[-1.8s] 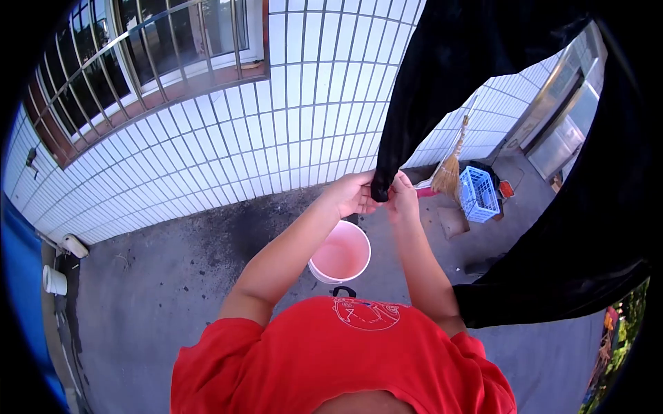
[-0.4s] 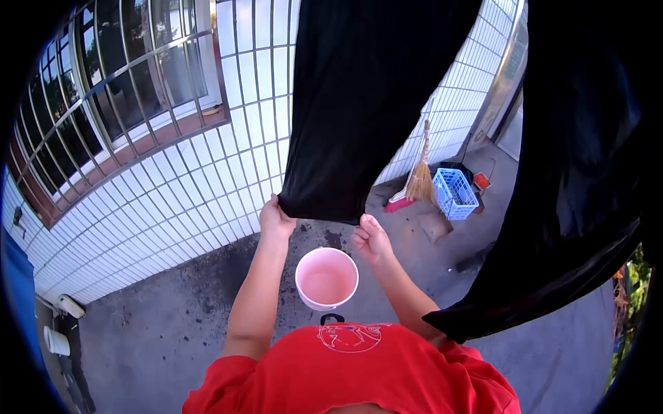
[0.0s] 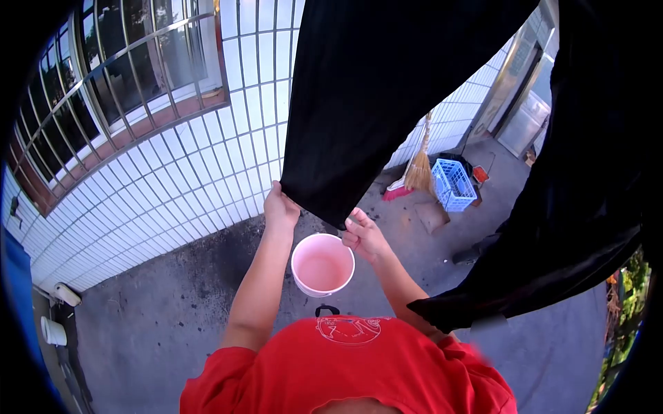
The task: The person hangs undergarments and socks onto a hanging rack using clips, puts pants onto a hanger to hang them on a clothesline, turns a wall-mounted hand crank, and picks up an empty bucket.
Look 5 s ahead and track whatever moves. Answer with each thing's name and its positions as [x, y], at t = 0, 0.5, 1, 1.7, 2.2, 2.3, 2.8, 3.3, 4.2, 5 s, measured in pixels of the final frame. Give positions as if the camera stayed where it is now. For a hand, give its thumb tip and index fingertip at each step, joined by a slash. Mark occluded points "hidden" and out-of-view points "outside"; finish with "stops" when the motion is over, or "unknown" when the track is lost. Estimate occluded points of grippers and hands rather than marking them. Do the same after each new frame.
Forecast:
left hand: [273, 183]/[287, 176] [239, 286]/[247, 287] [222, 395]/[226, 394] unknown
right hand: [349, 219]/[350, 215] [395, 269]/[392, 268] [383, 347]/[384, 347] unknown

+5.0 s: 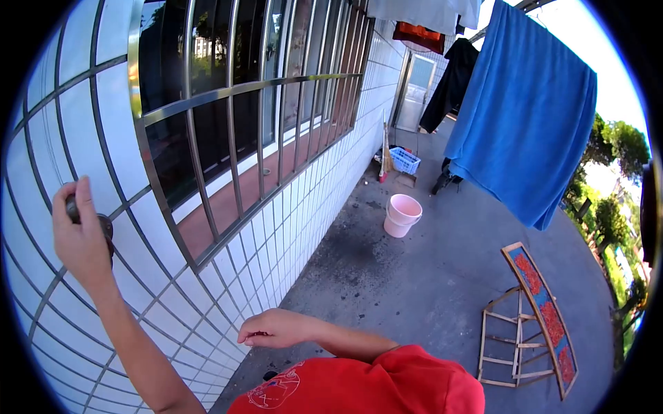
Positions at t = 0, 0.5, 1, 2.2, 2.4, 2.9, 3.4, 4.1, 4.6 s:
metal hand crank: [91, 223] [86, 280] [104, 281] [113, 258] [104, 282] [79, 269] [66, 291] [76, 278] [110, 275]
left hand: [83, 186]/[76, 189] [73, 320]/[76, 318] [125, 319]/[121, 316] [166, 255]/[162, 255] [131, 316]/[128, 316] [100, 186]/[91, 194] [53, 293]/[51, 295] [57, 302]/[52, 296] [157, 307]/[153, 302]
right hand: [250, 344]/[245, 341] [249, 355]/[244, 350] [261, 358]/[255, 353] [253, 369]/[246, 362] [248, 371]/[240, 365] [151, 295]/[133, 270] [154, 307]/[141, 287] [171, 292]/[156, 276] [175, 294]/[162, 282]

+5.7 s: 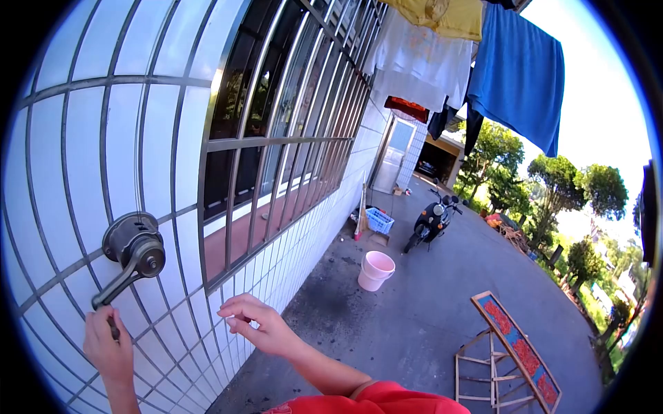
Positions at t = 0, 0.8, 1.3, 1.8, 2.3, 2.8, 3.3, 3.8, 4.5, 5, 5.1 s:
metal hand crank: [128, 273] [196, 266] [316, 241] hidden hidden hidden hidden hidden hidden hidden hidden
pink plastic bucket: [375, 270] [375, 270] [375, 270] [375, 270] [375, 270] [375, 270] [375, 270] [374, 270] [407, 241] [453, 224] [461, 223]
left hand: [111, 313]/[107, 313] [202, 305]/[196, 297] [333, 266]/[324, 262] [390, 243]/[386, 243] [432, 247]/[430, 247] [413, 246]/[414, 252] [385, 269]/[384, 274] [380, 272]/[379, 276] [410, 235]/[409, 237] [453, 216]/[452, 216] [460, 214]/[460, 215]
right hand: [234, 322]/[221, 313] [299, 297]/[293, 291] [397, 260]/[394, 257] [427, 242]/[425, 241] [448, 246]/[447, 245] [441, 234]/[440, 233] [427, 238]/[426, 238] [424, 242]/[423, 243] [447, 226]/[446, 227] [471, 224]/[471, 224] [474, 224]/[474, 225]

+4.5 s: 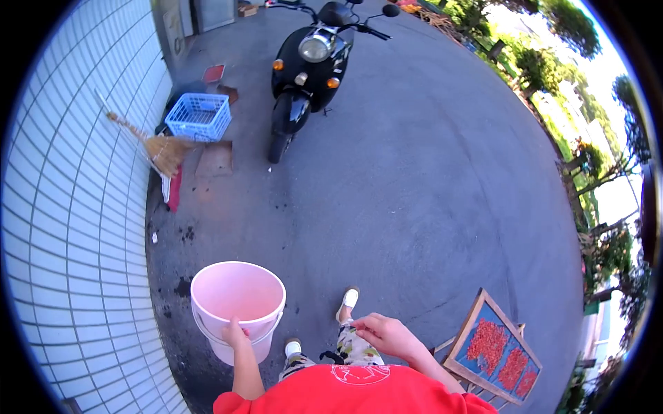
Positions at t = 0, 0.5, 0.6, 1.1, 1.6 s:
pink plastic bucket: [238, 307] [383, 126] [410, 109] [459, 79] [447, 44]
left hand: [234, 316]/[234, 319] [379, 124]/[375, 127] [409, 100]/[405, 103] [449, 56]/[447, 55] [442, 25]/[440, 25]
right hand: [361, 333]/[358, 325] [470, 171]/[465, 167] [475, 150]/[470, 147] [499, 88]/[497, 86] [496, 23]/[496, 22]

